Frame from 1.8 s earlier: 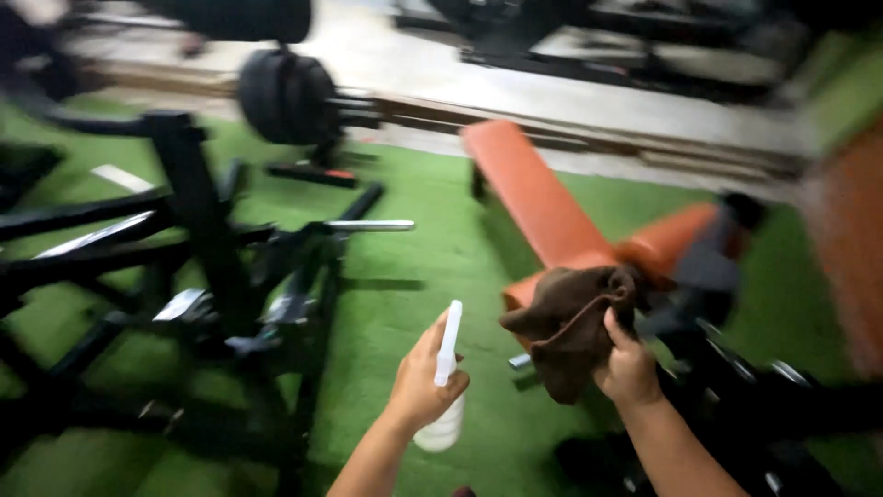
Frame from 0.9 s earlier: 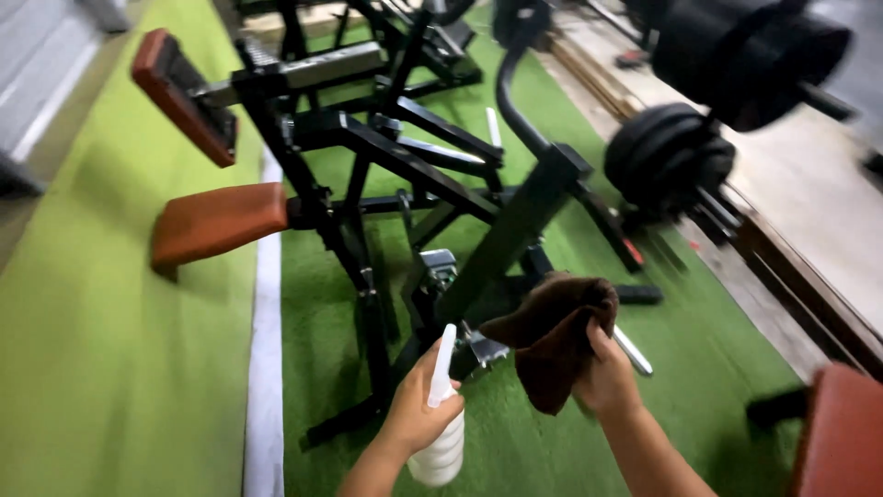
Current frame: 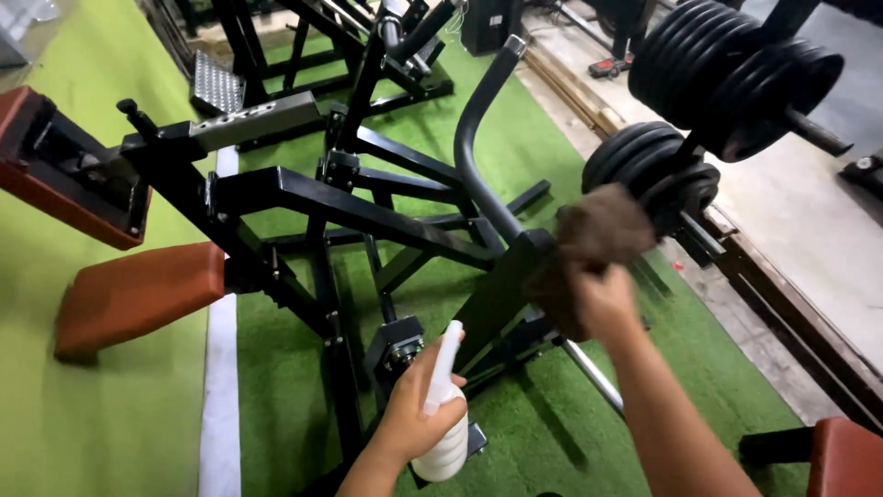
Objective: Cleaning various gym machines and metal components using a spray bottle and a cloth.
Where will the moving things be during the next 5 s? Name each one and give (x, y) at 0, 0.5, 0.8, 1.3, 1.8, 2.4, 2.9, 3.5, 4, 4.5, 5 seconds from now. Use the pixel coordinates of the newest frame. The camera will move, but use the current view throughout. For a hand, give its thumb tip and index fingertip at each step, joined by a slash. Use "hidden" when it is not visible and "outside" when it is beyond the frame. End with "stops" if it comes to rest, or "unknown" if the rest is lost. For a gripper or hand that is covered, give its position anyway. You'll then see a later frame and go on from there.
white spray bottle: (441, 425) (427, 428) (440, 419) (399, 361) (392, 358) (379, 359) (379, 361) (387, 363) (402, 351) (416, 348) (419, 345)
brown cloth: (590, 248) (542, 251) (584, 179) (520, 222) (476, 267) (468, 291) (465, 245) (440, 317) (524, 210) (478, 278) (500, 213)
left hand: (458, 401)/(458, 332) (450, 389)/(450, 354) (463, 383)/(464, 343) (413, 336)/(395, 289) (404, 331)/(397, 288) (391, 335)/(383, 292) (392, 343)/(382, 309) (396, 348)/(391, 316) (418, 333)/(415, 300) (430, 328)/(429, 290) (438, 327)/(434, 288)
right hand: (573, 266)/(571, 259) (542, 252)/(540, 219) (583, 178)/(587, 152) (484, 254)/(482, 236) (451, 250)/(465, 263) (451, 320)/(444, 305) (449, 286)/(443, 256) (430, 341)/(430, 332) (496, 235)/(490, 210) (481, 305)/(467, 287) (478, 238)/(475, 218)

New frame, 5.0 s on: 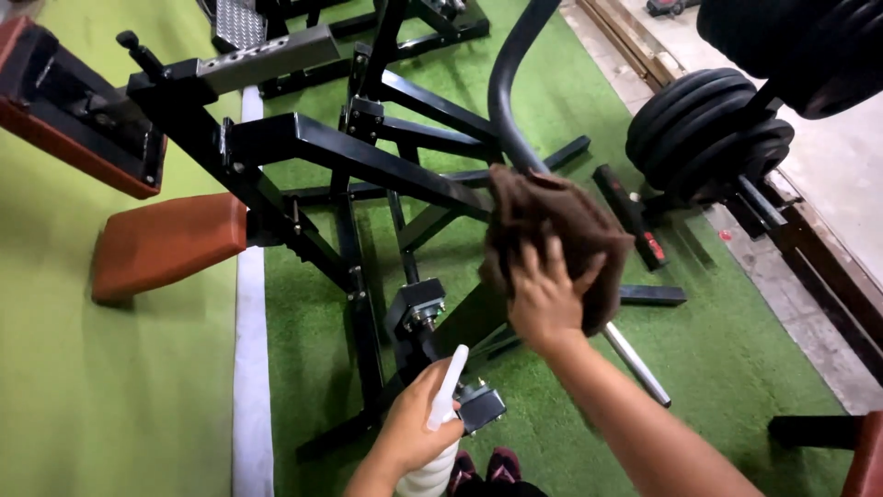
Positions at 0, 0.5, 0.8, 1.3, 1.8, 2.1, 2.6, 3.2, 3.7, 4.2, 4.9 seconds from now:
white spray bottle: (432, 449) (413, 459) (401, 463) (389, 474) (391, 463) (383, 460) (382, 458) (378, 461) (354, 421) (396, 457) (381, 432)
brown cloth: (555, 246) (536, 278) (547, 274) (694, 313) (534, 321) (611, 295) (552, 330) (598, 314) (637, 290) (553, 401) (603, 380)
left hand: (459, 422)/(455, 354) (447, 435)/(451, 361) (438, 437)/(456, 362) (432, 444)/(448, 398) (430, 440)/(455, 379) (422, 437)/(448, 371) (420, 436)/(444, 375) (409, 433)/(426, 376) (380, 398)/(393, 342) (428, 451)/(457, 400) (413, 425)/(446, 388)
right hand: (520, 280)/(517, 250) (534, 269)/(536, 204) (555, 233)/(574, 224) (744, 300)/(761, 283) (518, 367)/(509, 333) (588, 339)/(594, 319) (522, 367)/(513, 330) (518, 363)/(518, 313) (563, 318)/(583, 264) (537, 431)/(527, 392) (559, 372)/(581, 337)

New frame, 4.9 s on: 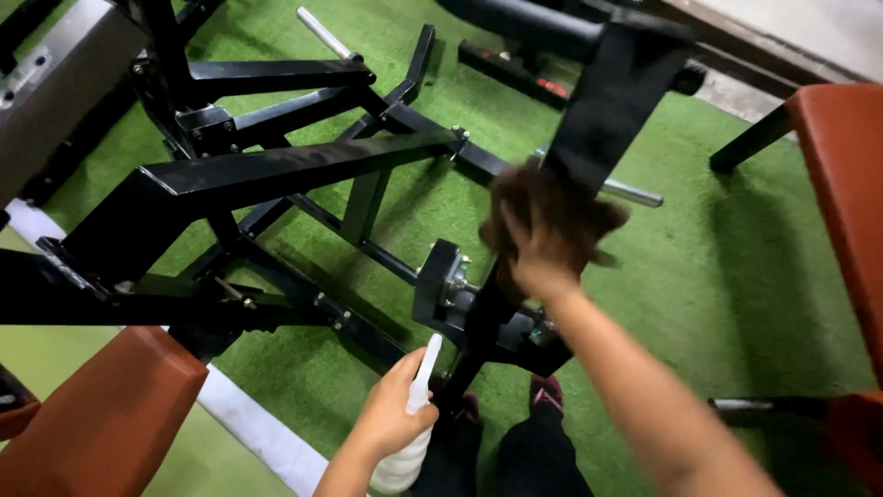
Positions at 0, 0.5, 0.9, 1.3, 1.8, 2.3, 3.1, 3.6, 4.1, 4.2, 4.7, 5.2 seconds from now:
white spray bottle: (407, 439) (409, 442) (431, 456) (426, 460) (411, 462) (404, 453) (402, 432) (412, 422) (418, 415) (421, 414) (427, 416) (414, 422)
brown cloth: (546, 226) (513, 344) (528, 372) (497, 367) (498, 376) (483, 376) (473, 353) (481, 349) (493, 332) (493, 336) (492, 372) (493, 373)
left hand: (429, 406)/(429, 348) (433, 413)/(435, 358) (457, 422)/(458, 397) (448, 431)/(449, 384) (429, 441)/(428, 386) (423, 430)/(423, 381) (418, 417)/(413, 368) (425, 408)/(421, 362) (432, 398)/(429, 353) (435, 401)/(430, 355) (442, 402)/(439, 355) (430, 401)/(425, 352)
right hand: (507, 249)/(503, 204) (502, 377)/(485, 346) (504, 376)/(508, 352) (493, 387)/(522, 353) (476, 378)/(496, 337) (472, 382)/(502, 345) (453, 368)/(473, 331) (456, 337)/(459, 320) (463, 330)/(455, 312) (477, 341)/(469, 308) (488, 387)/(508, 339) (484, 394)/(504, 344)

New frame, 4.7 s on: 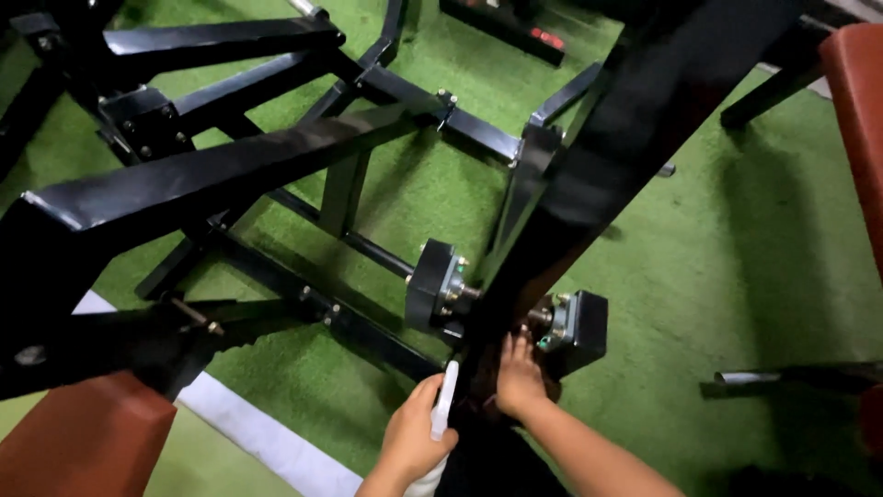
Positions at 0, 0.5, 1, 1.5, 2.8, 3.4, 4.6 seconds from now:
white spray bottle: (435, 445) (421, 455) (407, 421) (378, 400) (351, 386) stops
brown cloth: (499, 370) (500, 369) (485, 338) (458, 351) (460, 263) (435, 357) (455, 295)
left hand: (450, 428)/(443, 372) (437, 429)/(426, 371) (421, 410)/(418, 353) (396, 384)/(404, 341) (369, 376)/(384, 328) (370, 378)/(386, 328) (369, 380)/(388, 333)
right hand: (496, 386)/(514, 333) (492, 393)/(510, 337) (450, 342)/(475, 305) (464, 351)/(472, 324) (431, 263)/(455, 228) (447, 347)/(456, 325) (463, 294)/(482, 279)

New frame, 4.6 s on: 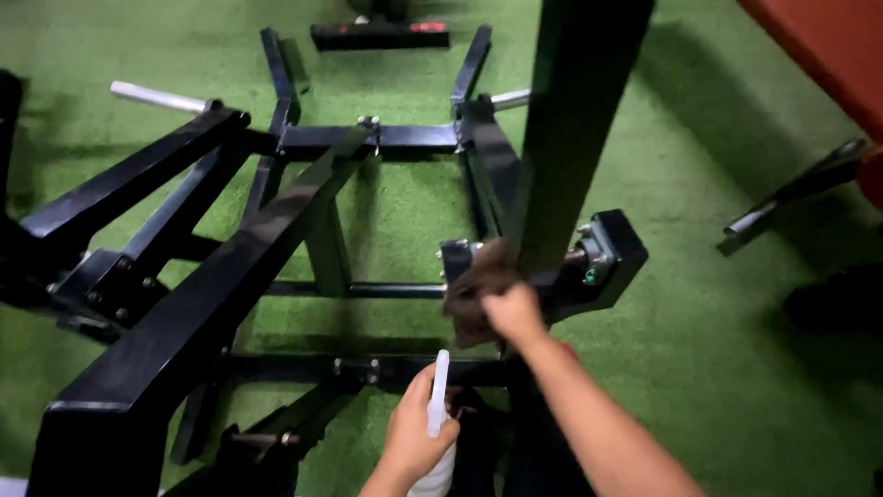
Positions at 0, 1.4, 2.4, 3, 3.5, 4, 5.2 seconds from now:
white spray bottle: (436, 442) (528, 444) (538, 437) (541, 439) (540, 435) (535, 429) (507, 442)
brown cloth: (479, 294) (584, 365) (613, 255) (605, 286) (623, 323) (577, 335) (571, 360)
left hand: (450, 417)/(442, 362) (549, 427)/(549, 368) (557, 418)/(552, 359) (555, 420)/(550, 363) (555, 420)/(549, 358) (551, 412)/(545, 352) (518, 435)/(511, 374)
right hand: (486, 288)/(495, 265) (606, 342)/(612, 336) (572, 270)/(559, 244) (610, 273)/(613, 263) (603, 335)/(638, 307) (572, 345)/(582, 322) (608, 337)/(608, 334)

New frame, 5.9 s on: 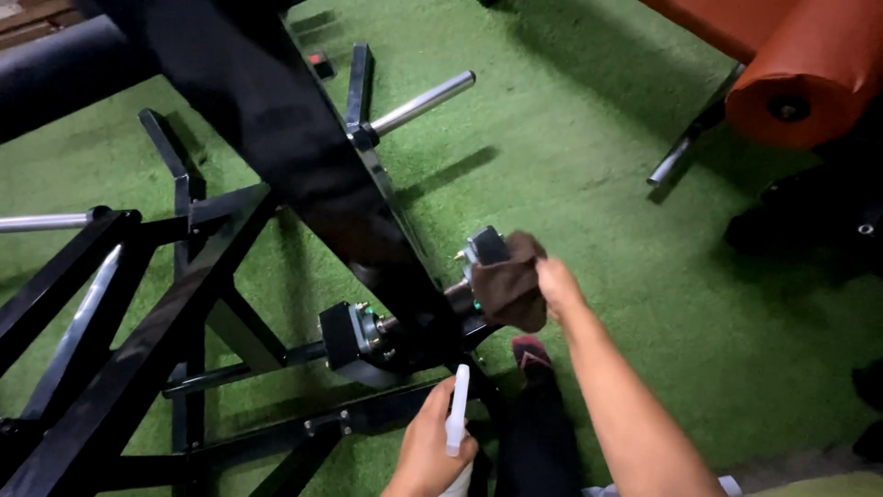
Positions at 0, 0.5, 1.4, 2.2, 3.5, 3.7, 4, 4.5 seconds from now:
white spray bottle: (455, 449) (444, 441) (419, 457) (343, 462) (399, 395) (424, 397) (471, 397) (528, 363)
brown cloth: (509, 284) (518, 292) (489, 329) (447, 312) (420, 195) (374, 41) (438, 211) (410, 121)
left hand: (468, 440)/(454, 373) (458, 425)/(448, 365) (431, 438)/(423, 379) (362, 434)/(348, 378) (411, 374)/(368, 303) (438, 374)/(382, 309) (474, 365)/(394, 323) (526, 333)/(437, 282)
right hand: (531, 260)/(518, 261) (537, 263)/(523, 267) (482, 321)/(493, 314) (425, 347)/(438, 312) (408, 247)/(390, 226) (331, 161)/(303, 110) (404, 261)/(384, 231) (426, 185)/(390, 156)

